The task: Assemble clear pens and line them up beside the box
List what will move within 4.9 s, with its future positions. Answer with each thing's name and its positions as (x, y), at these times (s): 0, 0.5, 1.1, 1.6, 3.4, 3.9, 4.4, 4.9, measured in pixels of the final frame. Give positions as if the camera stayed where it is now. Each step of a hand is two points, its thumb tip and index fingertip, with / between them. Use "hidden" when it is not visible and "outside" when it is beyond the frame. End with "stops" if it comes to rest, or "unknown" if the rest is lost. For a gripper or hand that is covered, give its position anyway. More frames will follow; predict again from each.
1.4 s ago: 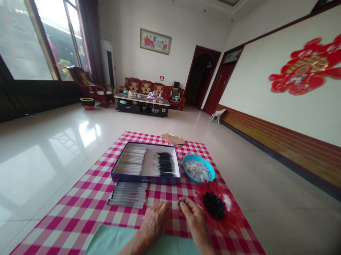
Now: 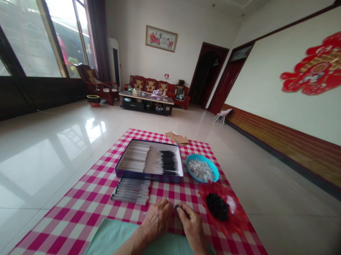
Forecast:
clear pen barrel: (162, 207) (163, 209) (163, 209) (162, 207) (165, 206) (175, 191) (172, 195) (168, 195)
left hand: (171, 210)/(172, 216) (174, 213)/(175, 217) (172, 212)/(174, 216) (172, 208)/(172, 215) (174, 210)/(172, 217) (176, 206)/(177, 207) (172, 187)/(171, 194) (172, 189)/(175, 192)
right hand: (178, 207)/(177, 205) (182, 208)/(178, 213) (181, 212)/(177, 209) (183, 206)/(178, 215) (182, 207)/(181, 217) (192, 202)/(184, 212) (186, 203)/(179, 214) (210, 176)/(205, 173)

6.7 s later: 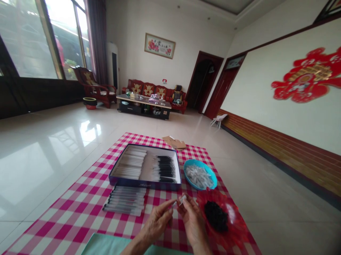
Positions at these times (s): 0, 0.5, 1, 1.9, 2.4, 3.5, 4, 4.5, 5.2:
clear pen barrel: (167, 211) (168, 211) (168, 214) (169, 218) (170, 220) (170, 224) (171, 219) (171, 216) (144, 224)
clear pen cap: (183, 199) (180, 203) (180, 203) (185, 204) (184, 205) (184, 209) (181, 207) (178, 205) hidden
left hand: (173, 209)/(176, 201) (173, 209)/(177, 201) (174, 212)/(178, 204) (176, 212)/(174, 227) (173, 214)/(180, 217) (170, 226)/(179, 220) (174, 218)/(180, 216) (176, 212)/(173, 225) (149, 226)/(152, 232)
right hand: (184, 200)/(184, 196) (183, 204)/(182, 198) (182, 203)/(182, 198) (189, 201)/(186, 197) (188, 203)/(186, 198) (188, 206)/(185, 200) (185, 206)/(183, 200) (181, 203)/(177, 198) (182, 202)/(176, 198)

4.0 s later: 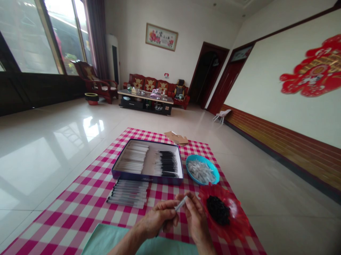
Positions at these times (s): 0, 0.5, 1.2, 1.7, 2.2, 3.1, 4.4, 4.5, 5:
clear pen barrel: (173, 212) (173, 209) (146, 217) (123, 210) stops
clear pen barrel: hidden hidden hidden hidden hidden hidden (137, 160) (141, 164) (152, 185)
left hand: (176, 212)/(183, 210) (178, 206)/(175, 218) (152, 218)/(154, 224) (125, 211)/(132, 208) (129, 208)/(132, 212) (136, 167)/(135, 169) (140, 163)/(140, 164) (146, 166)/(148, 166) (158, 184)/(162, 180)
right hand: (187, 200)/(185, 195) (184, 197)/(180, 193) (184, 196)/(178, 192) (182, 197)/(177, 193) (182, 198)/(177, 194) (179, 199)/(175, 194) (179, 199)/(175, 194) (179, 199)/(174, 194) (171, 170)/(166, 168)

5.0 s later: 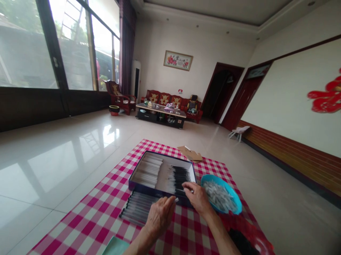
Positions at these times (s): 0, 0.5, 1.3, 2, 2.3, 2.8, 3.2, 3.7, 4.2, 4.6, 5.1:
clear pen barrel: (166, 203) (166, 203) (172, 210) (176, 227) (173, 221) (179, 222) (177, 223) (176, 223) (180, 230) (176, 234) (176, 233)
black ink refill: hidden (180, 191) (203, 209) (205, 222) (198, 220) (194, 224) (190, 225) hidden hidden hidden hidden
black pen end plug: hidden hidden hidden hidden hidden hidden hidden hidden hidden (230, 235) (195, 236)
left hand: (173, 203)/(176, 199) (173, 204)/(175, 200) (178, 214)/(185, 206) (187, 227)/(191, 227) (185, 223)/(187, 225) (188, 227)/(193, 224) (186, 225)/(188, 220) (186, 227)/(188, 224) (191, 236)/(194, 235) (192, 239)/(195, 237) (190, 238)/(195, 234)
right hand: (186, 188)/(181, 186) (184, 191)/(178, 192) (204, 207)/(220, 194) (211, 222)/(220, 213) (218, 223)/(217, 221) (202, 224)/(198, 223) (197, 231)/(190, 221) (219, 231)/(211, 220) (238, 248)/(232, 248) (231, 238)/(228, 233) (200, 239)/(196, 235)

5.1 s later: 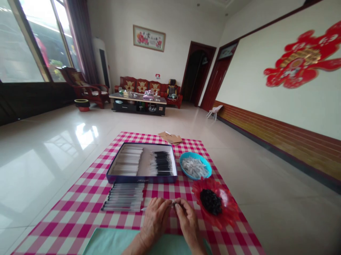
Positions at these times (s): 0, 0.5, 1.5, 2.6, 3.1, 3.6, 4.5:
clear pen barrel: (157, 206) (158, 207) (158, 208) (158, 209) (158, 208) (159, 209) (158, 193)
left hand: (169, 206)/(174, 202) (169, 206)/(172, 205) (170, 208)/(171, 211) (169, 209)/(171, 213) (169, 209)/(171, 213) (172, 211)/(175, 213) (163, 194)/(162, 184)
right hand: (177, 204)/(175, 202) (176, 207)/(174, 204) (178, 205)/(174, 206) (177, 208)/(174, 208) (176, 208)/(174, 208) (177, 204)/(175, 212) (171, 210)/(166, 214)

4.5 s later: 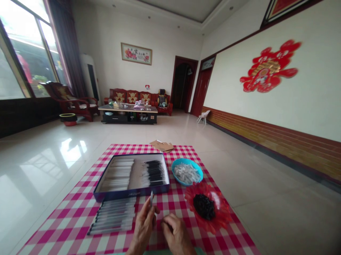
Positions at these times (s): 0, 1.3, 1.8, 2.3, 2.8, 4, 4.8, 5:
clear pen barrel: (150, 205) (153, 216) (154, 215) (153, 219) (156, 218) (156, 214) (112, 236) (105, 235)
clear pen cap: hidden (188, 172) (168, 204) (165, 208) (165, 208) hidden hidden hidden
left hand: (155, 206)/(154, 195) (157, 217)/(163, 205) (157, 217)/(163, 205) (158, 216)/(163, 215) (160, 214)/(161, 224) (161, 217)/(164, 217) (118, 235)/(125, 234) (111, 237)/(120, 232)
right hand: (164, 221)/(159, 227) (187, 175)/(186, 171) (170, 203)/(170, 198) (168, 208)/(166, 203) (169, 206)/(168, 204) (171, 206)/(171, 205) (169, 207)/(170, 203) (169, 208)/(169, 204)

